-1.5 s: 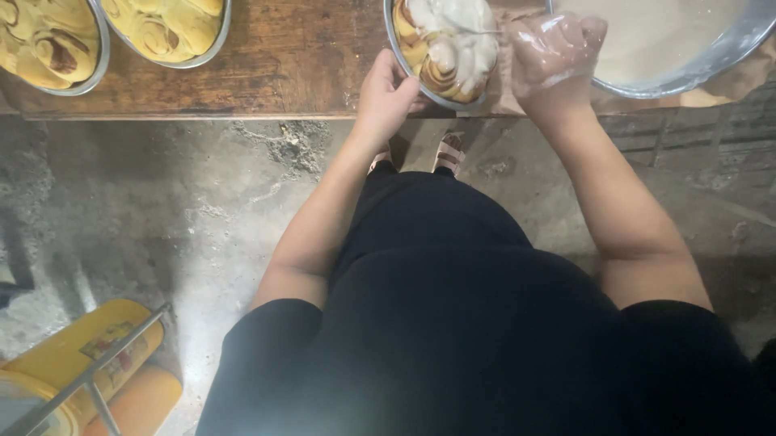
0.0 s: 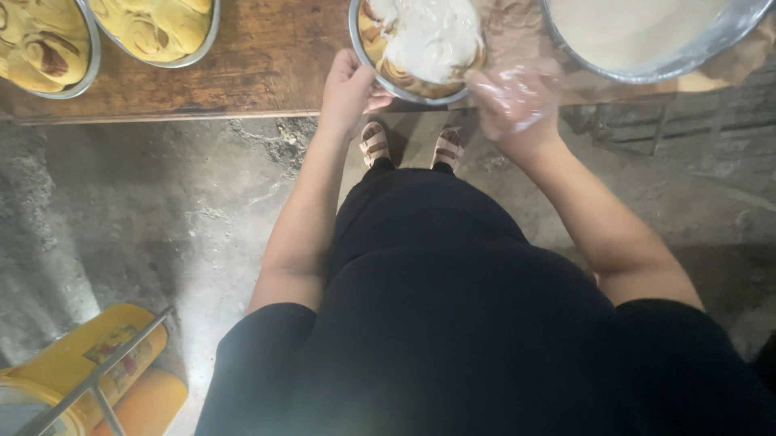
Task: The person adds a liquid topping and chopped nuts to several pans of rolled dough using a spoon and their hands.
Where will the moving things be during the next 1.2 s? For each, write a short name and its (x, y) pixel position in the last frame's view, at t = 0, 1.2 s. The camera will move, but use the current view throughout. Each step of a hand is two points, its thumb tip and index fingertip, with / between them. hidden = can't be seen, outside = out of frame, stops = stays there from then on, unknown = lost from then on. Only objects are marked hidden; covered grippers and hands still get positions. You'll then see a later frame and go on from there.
round pan of rolls with icing and nuts: (418, 39) (431, 23)
left hand: (373, 63)/(372, 61) (409, 78)/(406, 64)
right hand: (495, 91)/(477, 79) (515, 71)/(497, 63)

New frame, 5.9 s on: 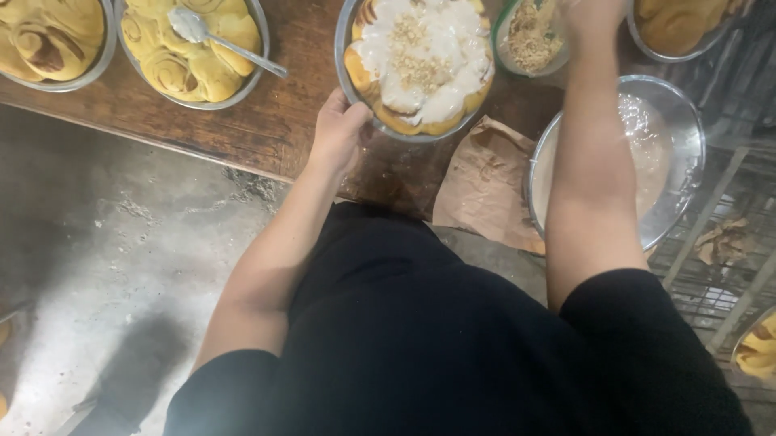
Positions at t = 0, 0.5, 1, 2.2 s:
round pan of rolls with icing and nuts: (418, 61) (437, 52) (423, 65) outside
left hand: (369, 109)/(370, 87) (391, 95)/(393, 72) (369, 122)/(370, 97) outside
right hand: outside/(571, 1) (498, 47)/(497, 39) unknown

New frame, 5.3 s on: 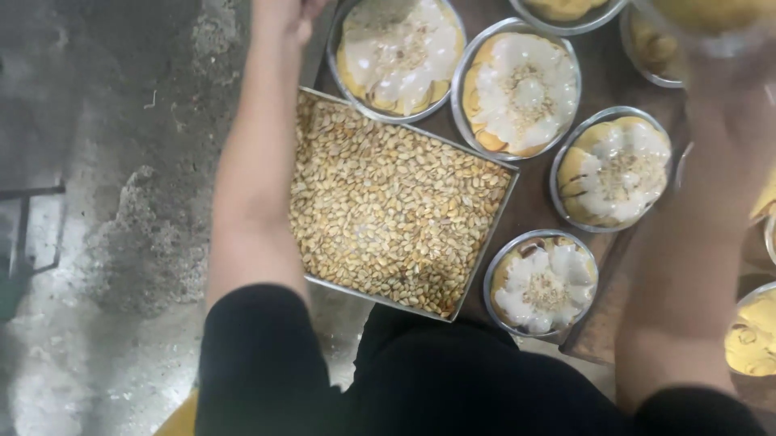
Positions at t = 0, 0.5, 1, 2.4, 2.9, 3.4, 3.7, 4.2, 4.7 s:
metal spoon: (618, 280) (618, 280) (618, 280) (618, 280) (618, 280) (583, 290) hidden hidden hidden
round pan of golden-brown rolls: hidden hidden (711, 381) (673, 316) stops
round pan of swirled rolls: hidden hidden hidden hidden hidden (615, 304) (618, 278) (616, 299) (616, 299)

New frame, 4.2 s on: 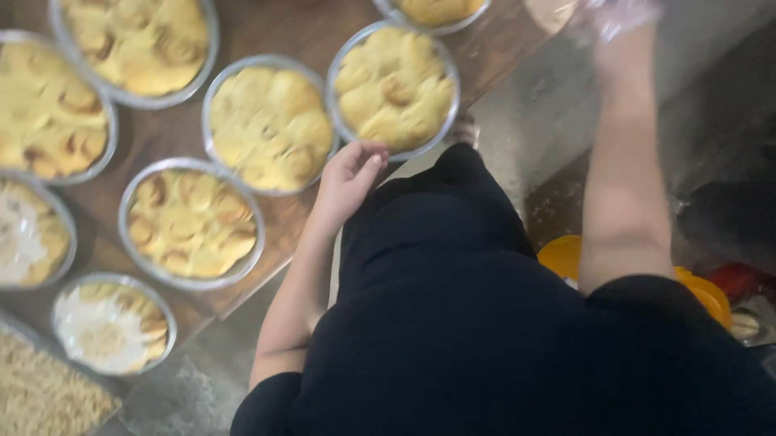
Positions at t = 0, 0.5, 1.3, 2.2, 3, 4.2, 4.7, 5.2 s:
metal spoon: hidden hidden outside outside outside (485, 44) (528, 58) outside
round pan of golden-brown rolls: (433, 6) (433, 6) (492, 8) outside outside (486, 52) (500, 54) (493, 35)
left hand: (378, 159)/(383, 149) (437, 82)/(434, 76) (457, 87)/(458, 87) (496, 64)/(498, 58) (514, 73)/(509, 68) (431, 98)/(429, 86) (413, 82)/(408, 80) (460, 120)/(457, 115)

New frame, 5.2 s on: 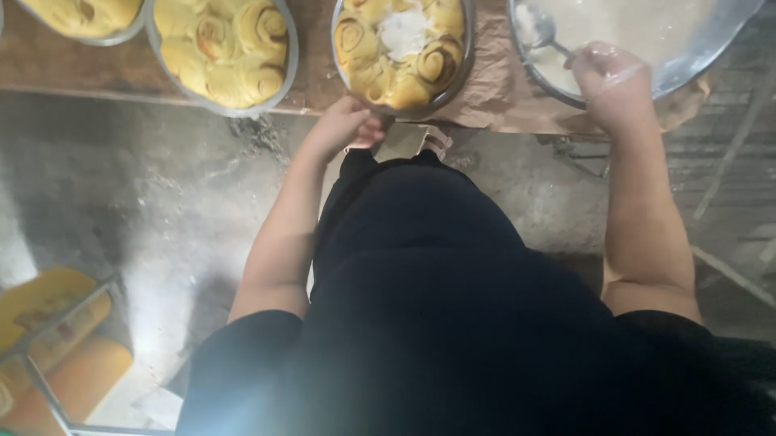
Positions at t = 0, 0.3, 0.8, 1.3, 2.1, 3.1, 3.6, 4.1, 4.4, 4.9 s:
metal spoon: (548, 39) (460, 27) (440, 35) (435, 39) (427, 46) (549, 32) (456, 38) (428, 21) (475, 22) (538, 23)
round pan of golden-brown rolls: (403, 46) (413, 46) (391, 49) (388, 36) (379, 33) (398, 40) (401, 33) (360, 33) (373, 38) (368, 27)
left hand: (366, 111)/(368, 105) (390, 103)/(388, 83) (370, 71)/(375, 56) (332, 54)/(327, 34) (386, 74)/(384, 51) (345, 68)/(348, 57) (378, 81)/(378, 66) (385, 52)/(387, 32) (367, 29)/(374, 18) (313, 56)/(303, 23)
right hand: (575, 64)/(570, 66) (521, 50)/(512, 43) (473, 64)/(462, 49) (573, 65)/(569, 64) (482, 64)/(473, 48) (570, 72)/(569, 63) (502, 63)/(498, 54) (475, 35)/(461, 22) (504, 45)/(491, 41) (568, 55)/(564, 54)

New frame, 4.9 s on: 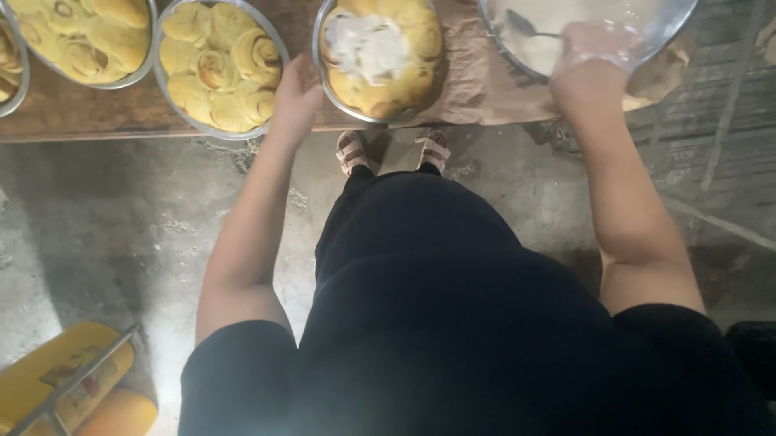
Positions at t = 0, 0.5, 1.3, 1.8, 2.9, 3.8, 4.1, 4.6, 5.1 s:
metal spoon: (533, 30) (462, 29) (435, 42) (523, 45) hidden (479, 39) (402, 49) (432, 28) hidden
round pan of golden-brown rolls: (378, 53) (383, 44) (401, 43) (388, 51) (400, 40) (396, 48) (394, 40) (401, 32) (373, 58)
left hand: (319, 85)/(307, 56) (355, 97)/(350, 87) (383, 84)/(379, 63) (338, 87)/(328, 73) (380, 81)/(383, 63) (359, 96)/(355, 88) (374, 83)/(369, 70) (372, 68)/(369, 54) (316, 91)/(318, 77)
right hand: (567, 56)/(562, 56) (509, 52)/(501, 44) (468, 76)/(456, 65) (563, 59)/(558, 62) (474, 67)/(467, 57) (516, 61)/(514, 55) (447, 73)/(440, 61) (472, 55)/(463, 42) (522, 67)/(523, 52)

